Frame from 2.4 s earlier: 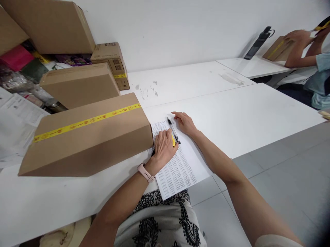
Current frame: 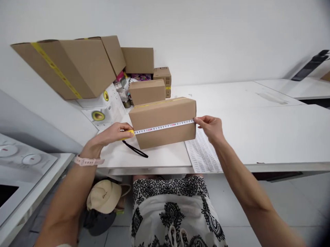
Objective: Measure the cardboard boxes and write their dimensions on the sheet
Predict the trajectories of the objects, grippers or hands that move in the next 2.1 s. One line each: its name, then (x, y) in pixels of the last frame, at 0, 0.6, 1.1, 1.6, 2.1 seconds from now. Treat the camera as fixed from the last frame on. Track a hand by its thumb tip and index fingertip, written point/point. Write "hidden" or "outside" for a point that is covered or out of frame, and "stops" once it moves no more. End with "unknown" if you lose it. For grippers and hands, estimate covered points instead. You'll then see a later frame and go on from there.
yellow tape measure: (130, 132) (128, 113) (129, 111) (122, 121) (120, 121)
long cardboard box with yellow tape: (163, 123) (163, 116) (164, 114) (163, 122) (162, 124)
left hand: (135, 135)/(134, 136) (137, 110)/(135, 113) (137, 109)/(137, 112) (131, 119)/(130, 124) (130, 116)/(132, 119)
right hand: (194, 117)/(195, 121) (182, 103)/(187, 105) (182, 101)/(186, 105) (182, 109)/(188, 115) (185, 99)/(189, 102)

